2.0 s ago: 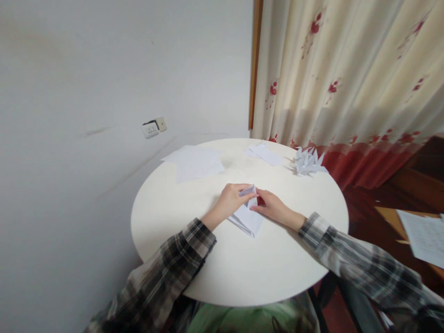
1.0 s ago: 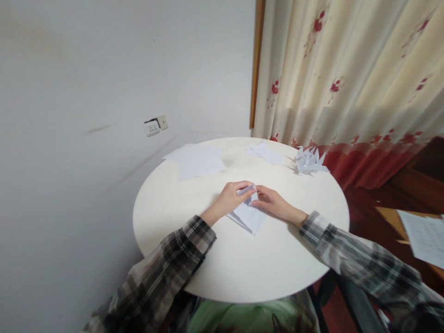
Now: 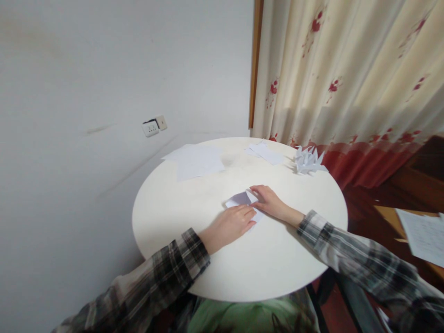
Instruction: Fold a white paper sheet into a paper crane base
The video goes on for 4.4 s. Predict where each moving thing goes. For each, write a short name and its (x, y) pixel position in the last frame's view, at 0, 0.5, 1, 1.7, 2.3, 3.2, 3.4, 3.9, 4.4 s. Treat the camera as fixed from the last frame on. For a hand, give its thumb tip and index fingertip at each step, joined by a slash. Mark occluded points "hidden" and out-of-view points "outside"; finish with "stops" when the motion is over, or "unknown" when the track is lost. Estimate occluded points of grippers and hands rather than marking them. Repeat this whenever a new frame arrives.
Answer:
right hand: (251, 204)/(249, 190) (253, 201)/(252, 189) (253, 201)/(252, 189) (252, 202)/(253, 188) (252, 201)/(254, 186) (252, 201)/(254, 186) (253, 201)/(252, 186) (253, 202)/(253, 197) (252, 202)/(251, 199)

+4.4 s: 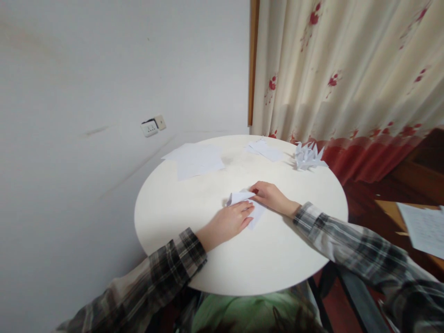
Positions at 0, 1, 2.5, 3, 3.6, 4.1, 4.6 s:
partly folded white paper: (246, 201) (248, 205) (242, 211) (239, 211) (235, 215) stops
left hand: (251, 219)/(255, 210) (234, 198)/(255, 187) (251, 194)/(259, 195) (246, 177)/(243, 176) (244, 175)/(244, 169) (242, 173)/(240, 173) (249, 179)/(245, 174)
right hand: (251, 196)/(250, 193) (250, 195)/(252, 193) (245, 198)/(243, 195) stops

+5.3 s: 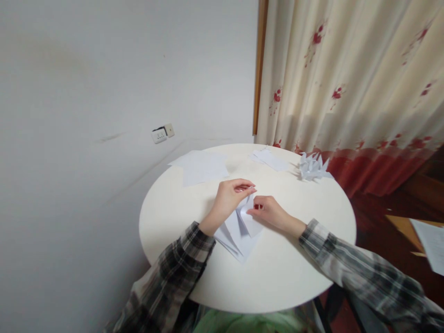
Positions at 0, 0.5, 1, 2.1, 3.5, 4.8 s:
partly folded white paper: (240, 228) (242, 229) (242, 229) (242, 226) (241, 217) (243, 230)
left hand: (256, 190)/(255, 188) (257, 196)/(259, 195) (256, 195)/(259, 197) (253, 188)/(256, 189) (243, 176)/(246, 176) (253, 218)/(257, 218)
right hand: (247, 212)/(254, 214) (248, 213)/(254, 216) (247, 213)/(250, 215) (248, 208)/(249, 209) (248, 203)/(247, 196) (245, 218)/(239, 214)

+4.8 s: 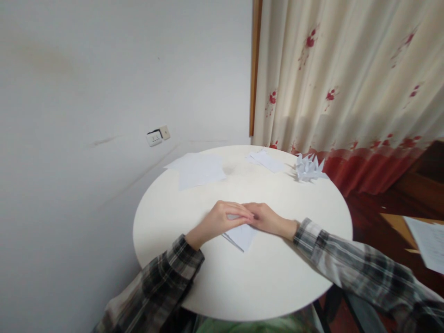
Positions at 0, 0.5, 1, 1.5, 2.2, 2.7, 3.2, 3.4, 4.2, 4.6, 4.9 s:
left hand: (250, 220)/(254, 221) (247, 223)/(252, 222) (242, 190)/(242, 191) (244, 194)/(243, 191) (247, 200)/(244, 196) (247, 197)/(242, 203) (245, 194)/(246, 198) (242, 189)/(245, 195) (246, 198)/(241, 204) (246, 192)/(245, 198) (244, 191)/(244, 197)
right hand: (242, 221)/(236, 217) (244, 222)/(237, 218) (245, 215)/(246, 221) (242, 214)/(249, 220) (242, 212)/(249, 220) (242, 212)/(250, 220) (243, 212)/(253, 220) (242, 212)/(252, 220) (243, 211)/(251, 220) (243, 212)/(253, 220) (243, 214)/(247, 220)

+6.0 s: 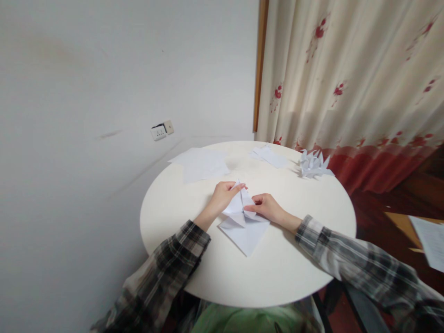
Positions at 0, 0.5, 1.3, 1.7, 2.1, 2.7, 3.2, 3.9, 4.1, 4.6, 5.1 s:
left hand: (246, 184)/(246, 189) (247, 185)/(247, 190) (249, 196)/(241, 200) (250, 191)/(239, 199) (249, 191)/(242, 200) (248, 187)/(248, 190) (243, 179)/(248, 190) (250, 195)/(248, 193) (250, 197)/(249, 196) (249, 201)/(250, 193) (248, 190)/(248, 182)

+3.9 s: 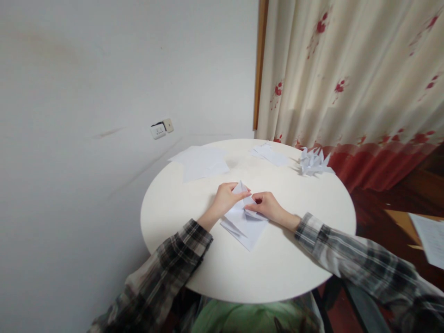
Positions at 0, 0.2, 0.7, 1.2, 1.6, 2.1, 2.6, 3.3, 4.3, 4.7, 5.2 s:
partly folded white paper: (244, 217) (244, 218) (244, 219) (245, 217) (244, 217) (244, 217) (243, 217) (245, 211) (248, 207) stops
left hand: (250, 193)/(249, 192) (251, 195)/(249, 194) (250, 199)/(250, 192) (249, 188)/(248, 181) (244, 181)/(240, 168) (248, 194)/(243, 197) (247, 193)/(244, 195) (250, 197)/(243, 202) (243, 205)/(245, 204) (244, 212)/(249, 207) (244, 212)/(248, 208)
right hand: (245, 207)/(257, 210) (245, 207)/(256, 210) (245, 207)/(253, 210) (245, 207)/(255, 209) (246, 207)/(257, 210) (245, 206)/(253, 210) (249, 197)/(250, 202) (252, 202)/(254, 203) stops

